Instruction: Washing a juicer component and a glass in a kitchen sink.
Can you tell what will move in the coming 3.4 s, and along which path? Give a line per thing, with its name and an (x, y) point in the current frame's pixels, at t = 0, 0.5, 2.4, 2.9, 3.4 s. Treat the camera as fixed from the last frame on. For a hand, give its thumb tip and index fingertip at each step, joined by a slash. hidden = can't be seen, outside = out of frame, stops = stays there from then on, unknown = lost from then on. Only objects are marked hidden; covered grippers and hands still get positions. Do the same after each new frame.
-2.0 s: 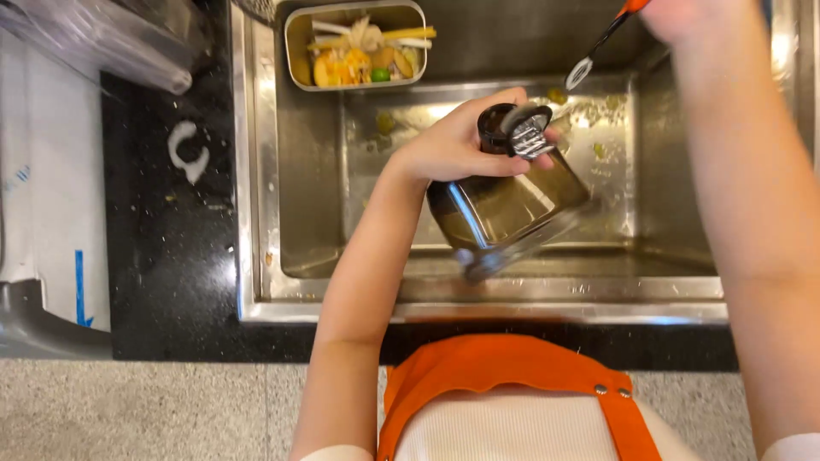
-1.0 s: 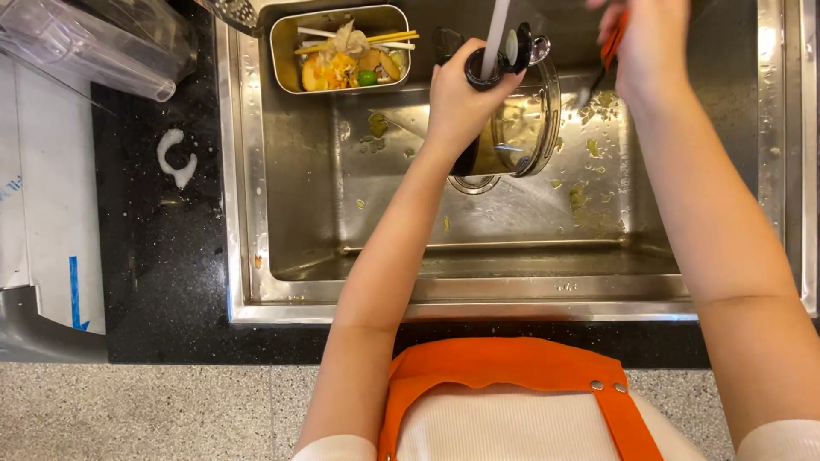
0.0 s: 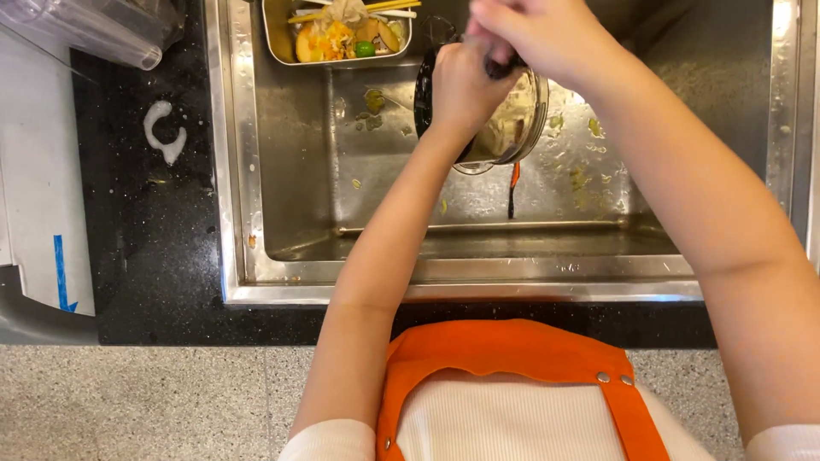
smoky transparent juicer bowl with spout: (493, 118) (514, 118) (553, 110) (542, 112) (530, 115)
left hand: (521, 70)/(496, 40) (532, 47)/(498, 11) (535, 52)/(530, 29) unknown
right hand: (487, 6)/(482, 18) (522, 47)/(535, 16) unknown

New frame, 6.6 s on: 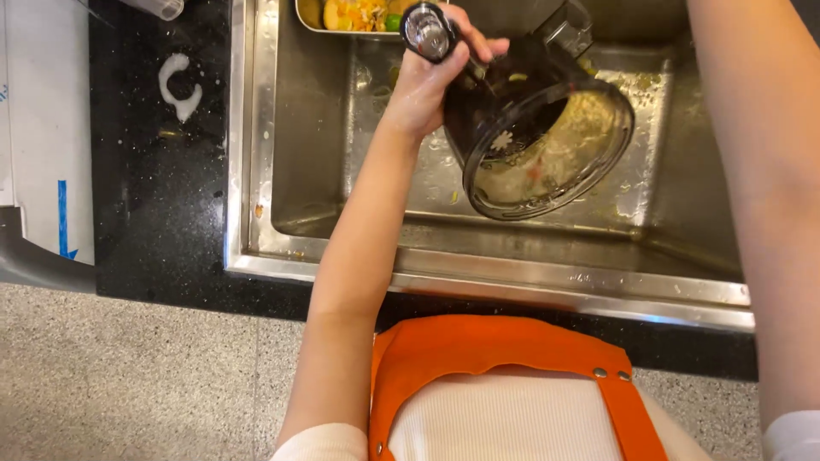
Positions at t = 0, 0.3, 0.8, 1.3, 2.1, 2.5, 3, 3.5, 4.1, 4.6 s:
smoky transparent juicer bowl with spout: (538, 128) (576, 87) (590, 98) (591, 102) (580, 111) (587, 111) (580, 116) (564, 122) (587, 140) (599, 138)
left hand: (469, 48)/(466, 31) (474, 11)/(479, 9) (486, 29)/(484, 37) (498, 36)/(495, 32) (494, 64)/(496, 15) (497, 79)/(483, 17) (490, 53)/(494, 47) (486, 64)/(491, 66) (493, 111)/(501, 46) (504, 100)/(495, 59)

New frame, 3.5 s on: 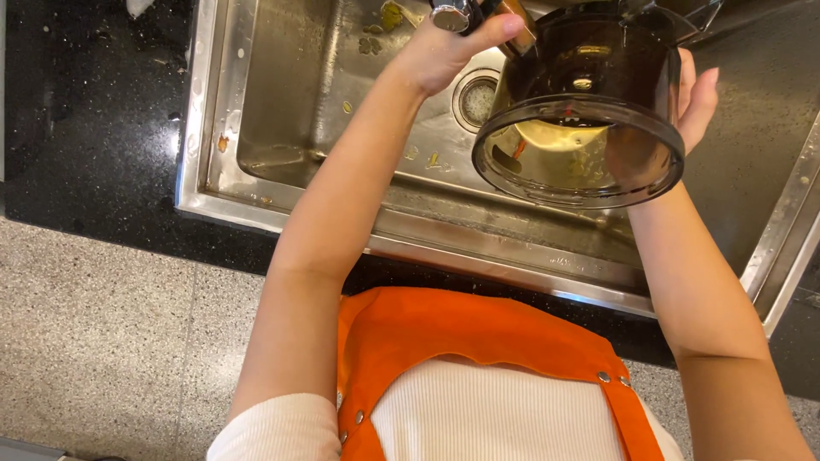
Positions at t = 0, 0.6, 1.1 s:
smoky transparent juicer bowl with spout: (583, 109) (602, 132) (612, 132)
left hand: (518, 26)/(519, 31) (514, 82)/(536, 9) (522, 73)/(518, 25)
right hand: (725, 67)/(657, 51) (652, 70)/(590, 69) (668, 61)/(602, 61)

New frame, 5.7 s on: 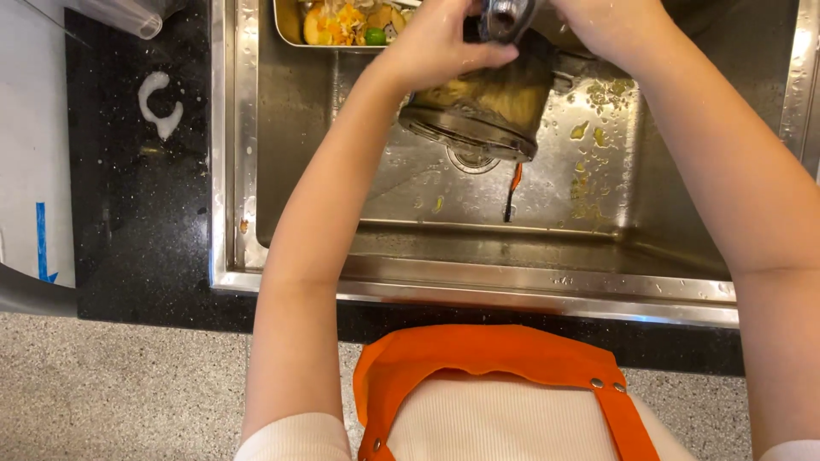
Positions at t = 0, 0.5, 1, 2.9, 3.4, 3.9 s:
smoky transparent juicer bowl with spout: (484, 96) (469, 145) (490, 100) (658, 48) (688, 63) (653, 107)
left hand: (512, 57)/outside (485, 95)/(488, 42) (447, 17)/outside (448, 20)/outside (488, 30)/(502, 47) unknown

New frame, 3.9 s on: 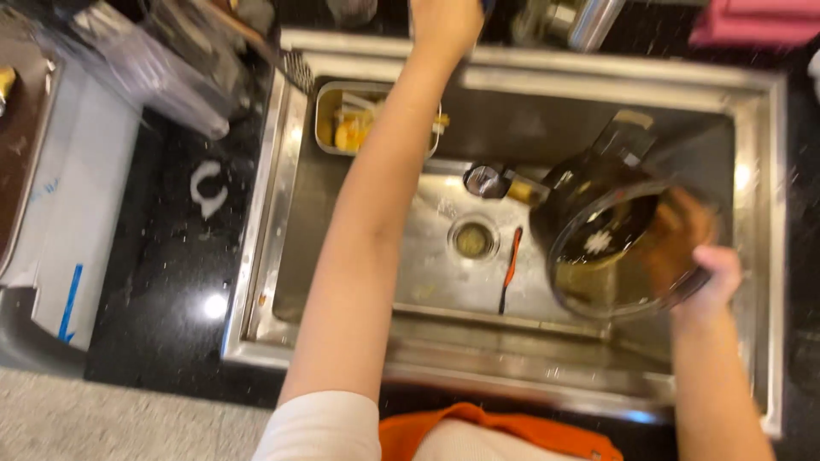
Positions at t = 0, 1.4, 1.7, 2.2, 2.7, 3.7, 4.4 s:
smoky transparent juicer bowl with spout: (621, 234) (579, 218) (585, 227) (579, 234) (581, 229) (586, 239) (583, 236)
blue scouring sponge: hidden (446, 163) (458, 179) (458, 202) (447, 175) (444, 221) (427, 204)
right hand: (699, 252)/(674, 197) (630, 226)/(603, 182) (642, 226)/(610, 186) (639, 224)/(594, 201) (641, 228)/(594, 194) (646, 233)/(600, 202) (642, 235)/(600, 203)

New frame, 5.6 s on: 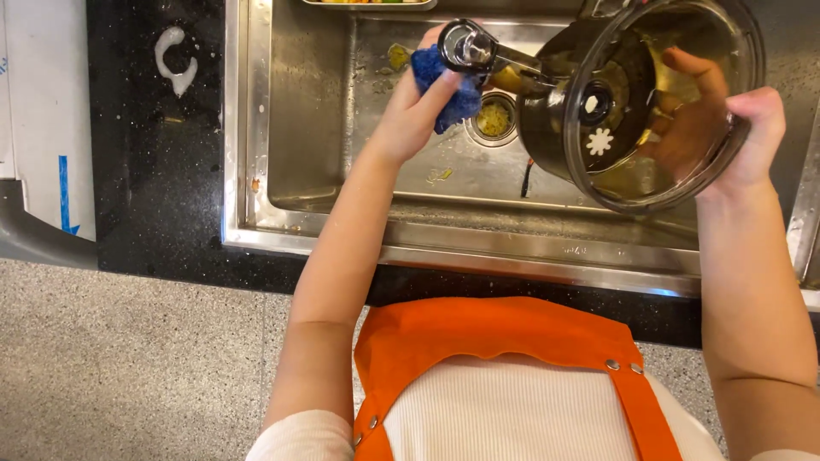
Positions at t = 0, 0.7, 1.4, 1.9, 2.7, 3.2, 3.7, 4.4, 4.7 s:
smoky transparent juicer bowl with spout: (641, 102) (653, 121) (657, 125) (647, 112) (643, 132) (648, 119) (654, 122) (651, 133) (642, 127)
blue scouring sponge: (446, 87) (468, 128) (454, 103) (463, 104) (479, 106) (470, 108) (481, 112) (473, 105) (465, 121)
left hand: (456, 74)/(457, 28) (491, 113)/(487, 32) (484, 113)/(489, 96) (495, 124)/(519, 73) (523, 155)/(496, 40) (502, 151)/(498, 41) (517, 152)/(501, 50) (530, 152)/(494, 43) (517, 129)/(477, 32)
right hand: (729, 96)/(671, 59) (745, 95)/(672, 70) (747, 106)/(689, 62) (738, 93)/(678, 68) (732, 126)/(694, 60) (724, 141)/(720, 66) (733, 100)/(679, 72) (735, 139)/(709, 68) (726, 116)/(687, 69)

